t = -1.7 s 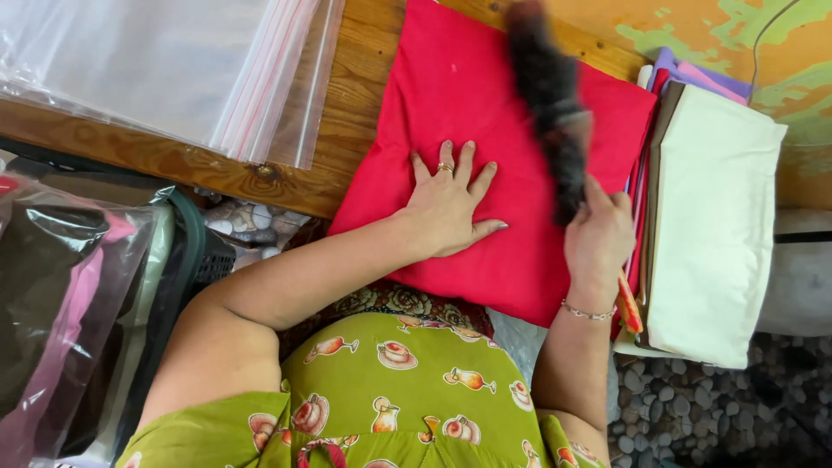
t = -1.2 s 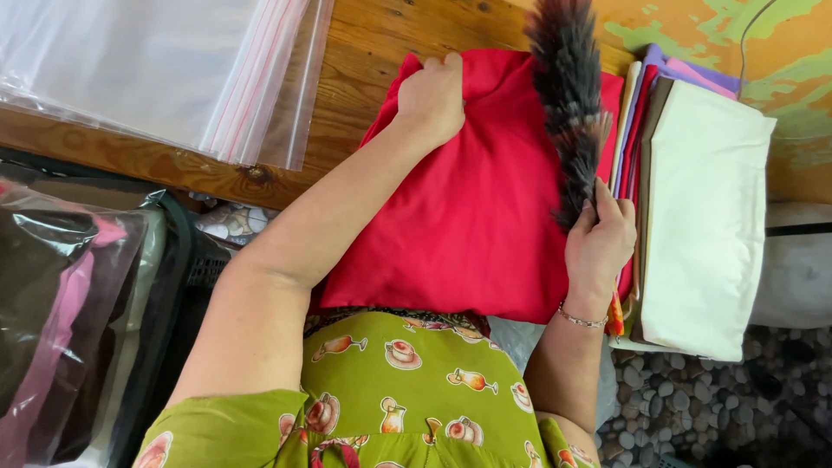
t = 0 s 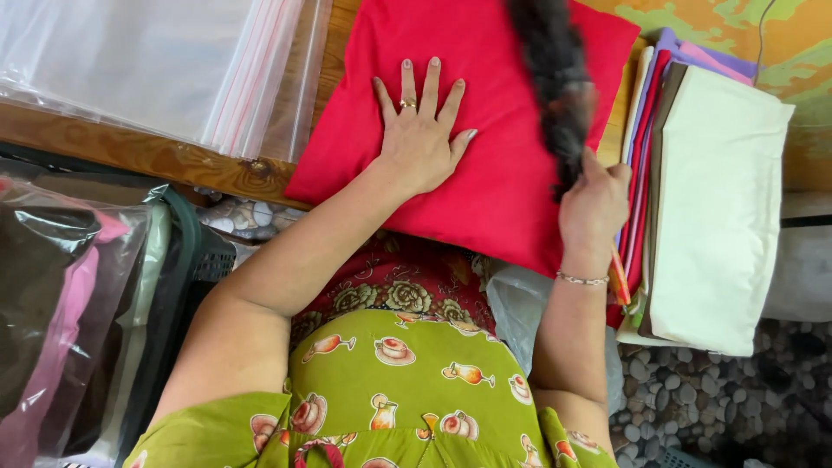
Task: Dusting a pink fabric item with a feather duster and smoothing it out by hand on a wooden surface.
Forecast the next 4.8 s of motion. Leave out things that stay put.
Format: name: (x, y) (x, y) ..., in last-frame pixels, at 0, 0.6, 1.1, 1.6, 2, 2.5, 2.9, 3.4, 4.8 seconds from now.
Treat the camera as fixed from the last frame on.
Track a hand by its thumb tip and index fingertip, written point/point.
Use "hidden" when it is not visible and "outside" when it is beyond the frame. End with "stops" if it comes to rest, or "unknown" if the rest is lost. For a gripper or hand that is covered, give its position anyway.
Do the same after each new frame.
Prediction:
pink-red fabric cushion: (468, 120) (473, 129) (469, 129) (473, 115) (471, 116) (468, 129) (465, 121) (455, 117) (486, 122)
feather duster: (567, 114) (568, 104) (579, 115) (542, 137) (516, 147) (467, 171) (488, 155) (616, 135) (603, 158)
left hand: (476, 131)/(462, 79) (485, 148)/(469, 97) (483, 143)/(457, 90) (476, 128)/(456, 78) (471, 109)/(445, 54) (470, 121)/(441, 52) (482, 128)/(455, 61) (486, 143)/(471, 142) (472, 223)/(467, 199)
right hand: (589, 179)/(585, 147) (587, 153)/(581, 122) (593, 177)/(590, 145) (564, 211)/(564, 175) (550, 229)/(545, 186) (498, 243)/(490, 208) (527, 222)/(520, 192) (592, 177)/(622, 154) (506, 177)/(510, 145)

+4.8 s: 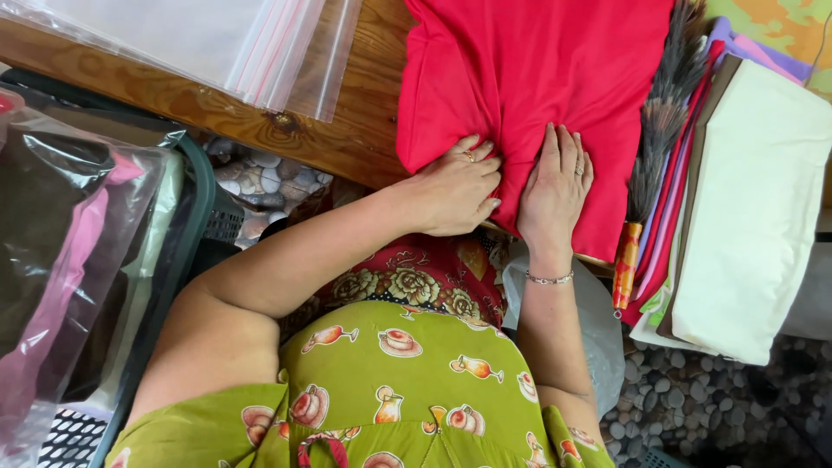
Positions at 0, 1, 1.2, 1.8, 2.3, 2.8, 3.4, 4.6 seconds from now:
pink-red fabric cushion: (533, 97) (513, 96) (528, 96) (526, 97) (519, 96) (515, 100) (517, 98) (514, 91)
left hand: (500, 206)/(495, 181) (473, 172)/(446, 151) (494, 178)/(470, 139) (488, 171)/(463, 128) (449, 145)/(450, 121) (452, 154)/(429, 114) (468, 141)/(468, 108) (534, 69)/(527, 14)
right hand: (540, 161)/(549, 127) (534, 158)/(545, 126) (537, 161)/(548, 127) (541, 161)/(551, 127) (539, 158)/(551, 127) (540, 159)/(550, 128) (540, 159)/(551, 128) (535, 43)/(564, 8)

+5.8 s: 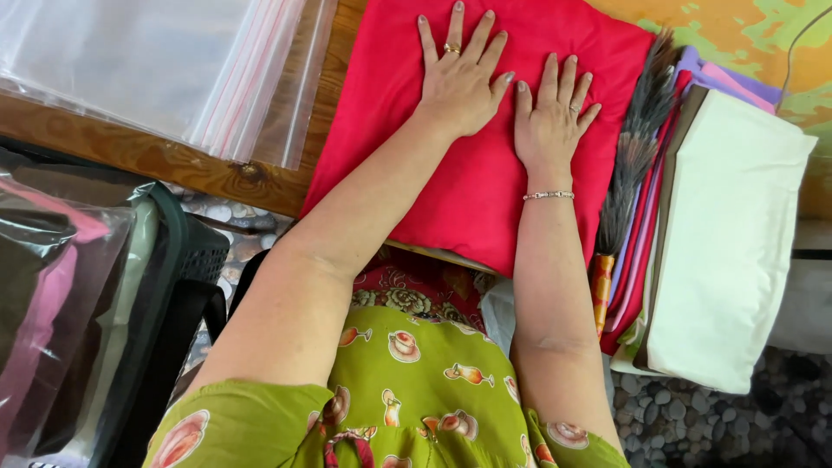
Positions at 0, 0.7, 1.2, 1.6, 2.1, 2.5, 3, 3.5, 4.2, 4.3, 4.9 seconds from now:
left hand: (514, 79)/(506, 36) (509, 102)/(507, 37) (509, 84)/(500, 40) (510, 86)/(502, 38) (505, 90)/(502, 38) (514, 86)/(503, 38) (536, 131)/(516, 73) (424, 140)/(407, 90) (430, 162)/(416, 109) (441, 152)/(416, 98) (458, 175)/(447, 122)
right hand: (523, 89)/(553, 60) (472, 62)/(481, 32) (550, 69)/(602, 50) (531, 99)/(570, 72) (485, 132)/(523, 94) (479, 155)/(518, 114) (491, 163)/(527, 124) stops

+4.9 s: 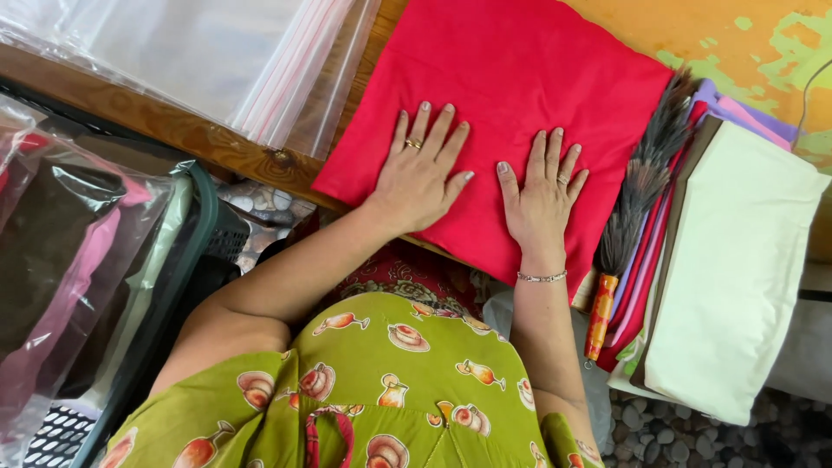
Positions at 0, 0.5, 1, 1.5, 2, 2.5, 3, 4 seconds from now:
pink-red fabric cushion: (497, 133) (496, 134) (468, 168) (464, 165) (469, 164) (457, 175) (463, 163) (462, 160)
left hand: (470, 177)/(464, 126) (505, 202)/(501, 149) (502, 165)/(491, 138) (505, 114)/(505, 71) (504, 115)/(510, 75) (482, 106)/(500, 86) (497, 95)/(477, 40) (494, 106)/(472, 40)
right hand: (501, 167)/(541, 135) (503, 170)/(541, 140) (498, 199)/(520, 159) (529, 103)/(550, 76) (501, 88)/(511, 65) (551, 100)/(572, 84) (567, 115)/(589, 91) (582, 102)/(607, 99)

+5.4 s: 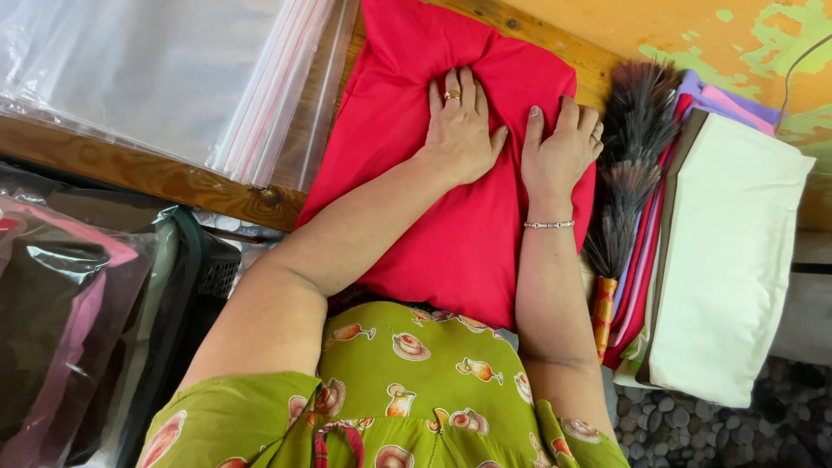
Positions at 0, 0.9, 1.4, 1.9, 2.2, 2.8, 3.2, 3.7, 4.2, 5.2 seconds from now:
pink-red fabric cushion: (455, 172) (453, 174) (455, 178) (452, 180) (452, 197) (482, 141) (478, 151) (461, 174) (455, 177) (464, 175)
left hand: (507, 130)/(479, 84) (511, 115)/(472, 88) (503, 90)/(463, 83) (501, 103)/(471, 65) (483, 103)/(476, 86) (502, 151)/(504, 96) (504, 181)/(493, 128) (473, 230)/(470, 183) (507, 136)/(505, 90) (500, 145)/(502, 88)
right hand: (538, 110)/(567, 98) (543, 109)/(569, 101) (544, 114)/(570, 103) (539, 110)/(573, 102) (531, 122)/(563, 110) (494, 167)/(522, 130) (507, 220)/(538, 180) (518, 246)/(541, 224) (538, 171)/(571, 140) (467, 146)/(482, 104)

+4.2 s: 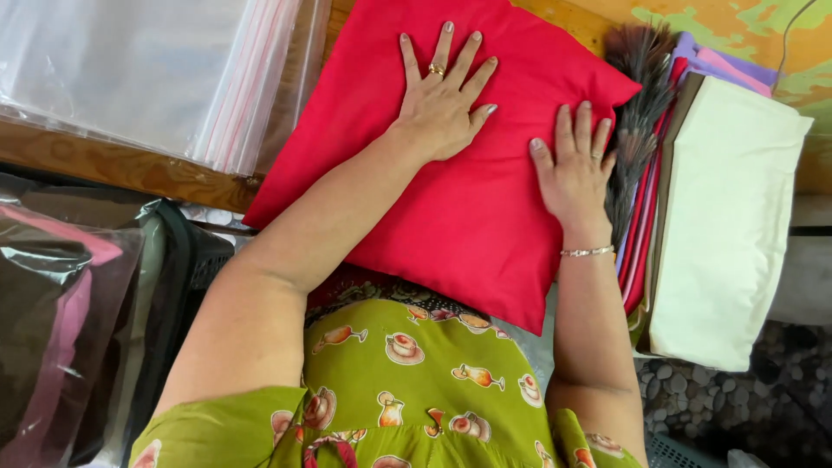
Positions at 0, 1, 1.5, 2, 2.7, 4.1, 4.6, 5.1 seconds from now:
pink-red fabric cushion: (449, 153) (457, 150) (454, 150) (454, 151) (447, 147) (483, 132) (481, 144) (461, 159)
left hand: (500, 107)/(497, 57) (494, 117)/(493, 56) (496, 110)/(492, 55) (498, 102)/(491, 51) (497, 97)/(486, 46) (469, 193)/(471, 142) (483, 214)/(475, 163) (470, 187)/(447, 120)
right hand: (534, 143)/(567, 108) (459, 119)/(474, 74) (503, 108)/(546, 70) (557, 136)/(618, 117) (570, 116)/(598, 100) (502, 215)/(536, 174) (524, 224)/(535, 221) (593, 206)/(627, 191)

